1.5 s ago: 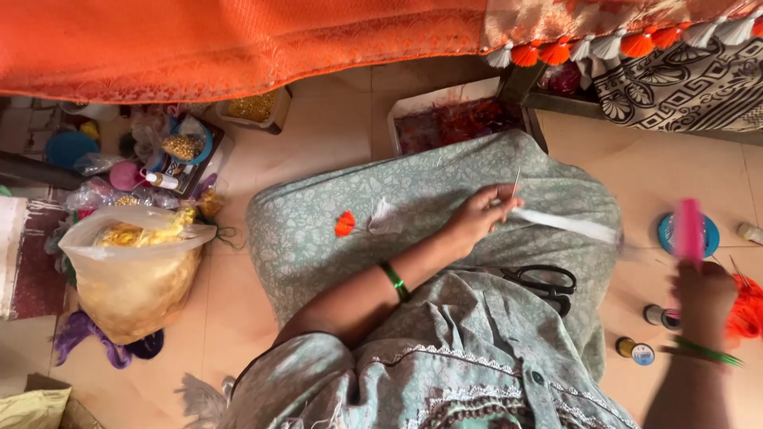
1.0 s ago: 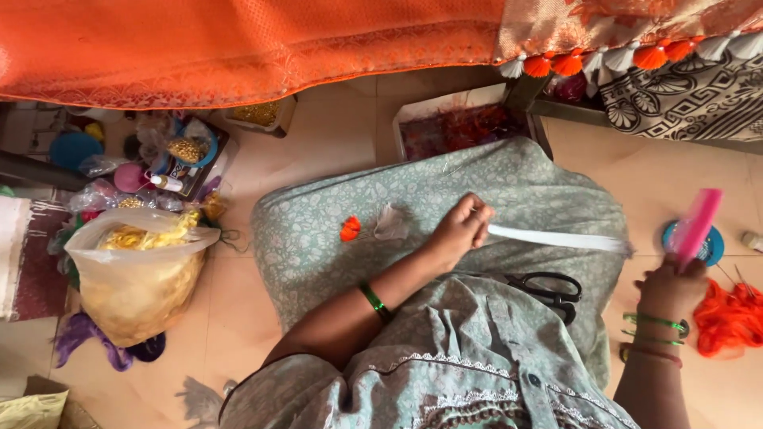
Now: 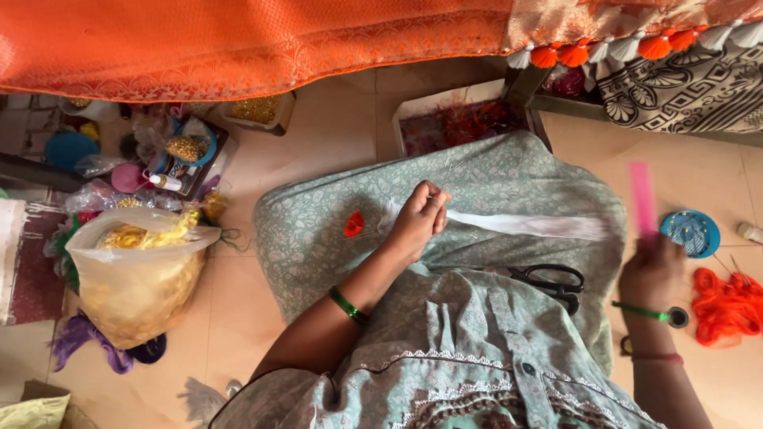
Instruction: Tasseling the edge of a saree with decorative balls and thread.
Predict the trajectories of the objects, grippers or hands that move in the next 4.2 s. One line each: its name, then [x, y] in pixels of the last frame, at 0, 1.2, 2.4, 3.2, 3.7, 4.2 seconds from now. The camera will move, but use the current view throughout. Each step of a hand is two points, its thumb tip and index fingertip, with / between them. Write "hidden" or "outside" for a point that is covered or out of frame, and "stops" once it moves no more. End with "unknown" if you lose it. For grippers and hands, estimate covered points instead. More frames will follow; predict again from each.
pink plastic comb: [645, 212] [635, 207] [515, 213] stops
bundle of silver-grey silk thread: [525, 224] [514, 227] [513, 151] [485, 155] [479, 157] hidden
left hand: [444, 194]/[445, 202] [436, 198]/[439, 205] [510, 154]/[509, 147] [495, 100]/[498, 90] [499, 87]/[514, 96] [511, 100]/[526, 88]
right hand: [647, 247]/[649, 249] [638, 242]/[645, 244] [534, 156]/[531, 137] [517, 117]/[511, 117] [511, 106]/[508, 109] [550, 83]/[558, 73]

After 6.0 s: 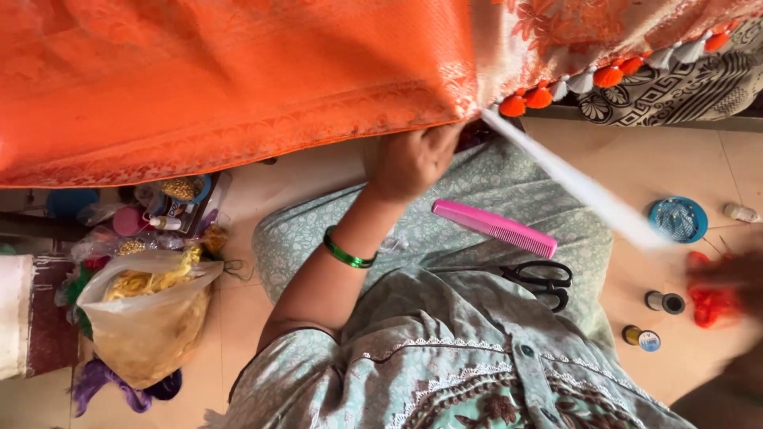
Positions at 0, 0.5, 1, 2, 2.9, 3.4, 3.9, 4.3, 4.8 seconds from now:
pink plastic comb: [495, 228] [495, 228] [495, 228] [526, 128] [551, 164] [533, 198] [490, 254] stops
bundle of silver-grey silk thread: [570, 179] [472, 125] [469, 142] [467, 115] [467, 137] [459, 157] [480, 119] hidden hidden
left hand: [464, 116]/[473, 97] [469, 110]/[487, 115] [460, 101]/[460, 93] [475, 92]/[483, 104] [478, 101]/[485, 115] [481, 95]/[482, 98] [483, 141]/[488, 137] [485, 121]/[492, 118] [495, 149]/[488, 140]

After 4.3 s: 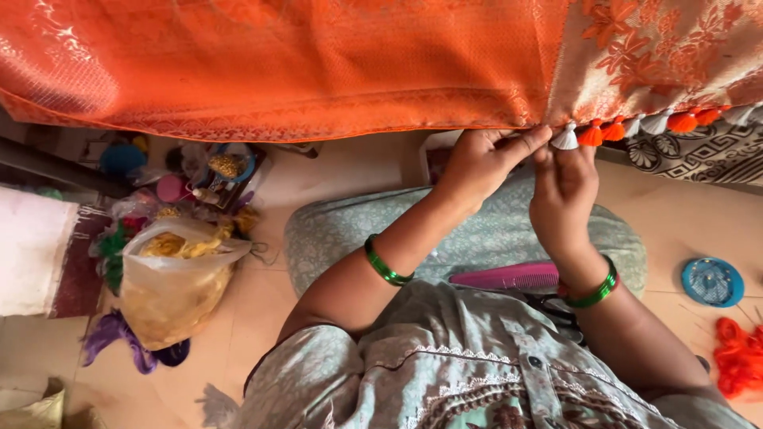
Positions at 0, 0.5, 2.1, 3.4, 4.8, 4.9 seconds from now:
left hand: [542, 136]/[548, 135] [546, 164]/[539, 155] [550, 126]/[555, 112] [545, 126]/[549, 114] [527, 117]/[535, 118] [528, 116]/[536, 119]
right hand: [540, 152]/[542, 157] [565, 128]/[555, 127] [680, 301]/[662, 318] unknown

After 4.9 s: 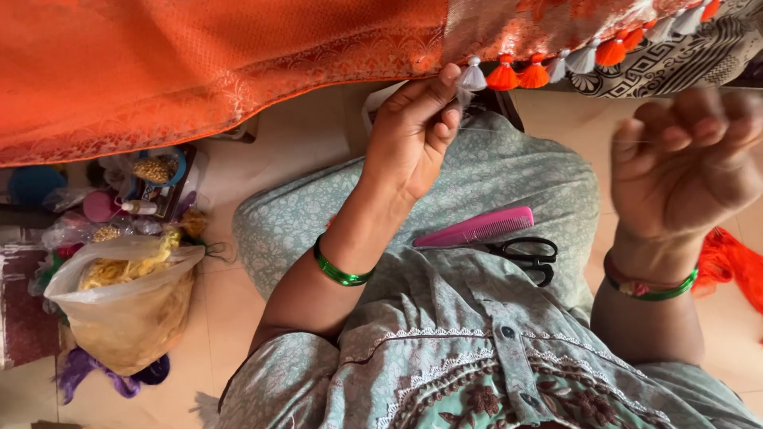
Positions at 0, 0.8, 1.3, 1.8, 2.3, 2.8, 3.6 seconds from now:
bundle of silver-grey silk thread: [460, 95] [466, 104] [452, 123] [449, 71] [446, 62] [446, 85] [436, 113]
thin sewing needle with fine thread: hidden [478, 147] hidden hidden hidden [458, 95] hidden
left hand: [447, 74]/[457, 76] [462, 79]/[467, 96] [469, 91]/[470, 101] [453, 78]/[461, 68] [449, 69]/[445, 65] [442, 81]/[444, 75] [445, 81]/[453, 75]
right hand: [723, 142]/[728, 131] [524, 172]/[515, 146] [528, 66]/[510, 72] [457, 66]/[433, 54] unknown

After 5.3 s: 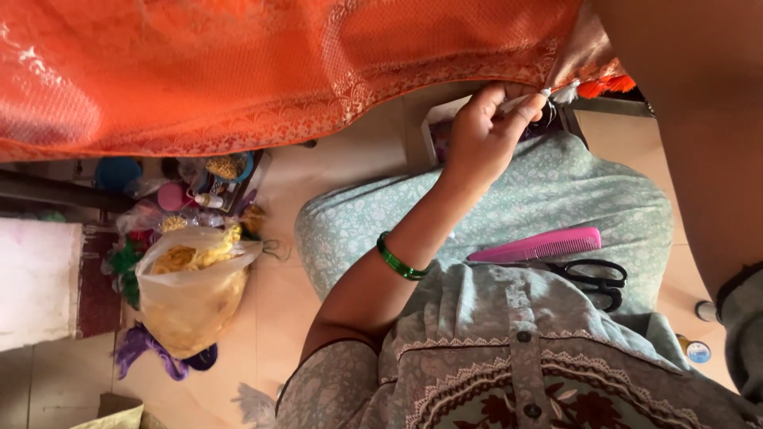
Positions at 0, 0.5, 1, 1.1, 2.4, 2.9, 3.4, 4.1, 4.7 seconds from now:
bundle of silver-grey silk thread: [525, 104] [535, 104] [524, 112] [525, 118] [502, 146] [507, 143] [494, 148] [525, 123] [513, 155]
left hand: [539, 103]/[538, 97] [547, 108]/[547, 101] [542, 113]/[538, 111] [538, 119]/[536, 111] [499, 123]/[490, 129] [505, 128]/[512, 113] [493, 118]/[487, 121] [526, 136]/[528, 127] [508, 123]/[502, 120]

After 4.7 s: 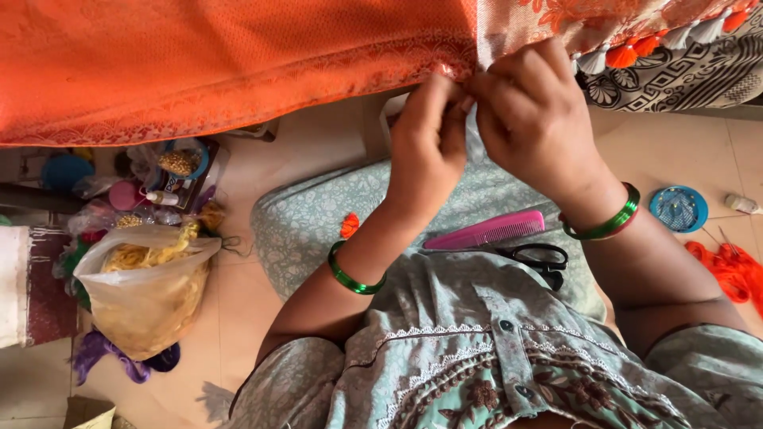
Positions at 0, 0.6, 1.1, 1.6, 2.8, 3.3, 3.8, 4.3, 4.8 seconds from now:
bundle of silver-grey silk thread: [473, 131] [478, 107] [469, 119] [464, 120] [466, 114] [492, 91] [482, 90] [468, 122] [459, 94]
left hand: [468, 99]/[461, 96] [475, 127]/[473, 121] [461, 94]/[479, 71] [451, 85]/[445, 94] [455, 100]/[449, 95] [479, 105]/[472, 105] [474, 109]/[467, 111] [447, 100]/[446, 103] [459, 113]/[458, 111]
right hand: [488, 98]/[475, 83] [490, 80]/[497, 74] [494, 121]/[495, 110] [519, 110]/[490, 102] [487, 99]/[472, 84] [504, 105]/[499, 103] [495, 109]/[497, 97] [514, 107]/[521, 115] [487, 205]/[482, 201]

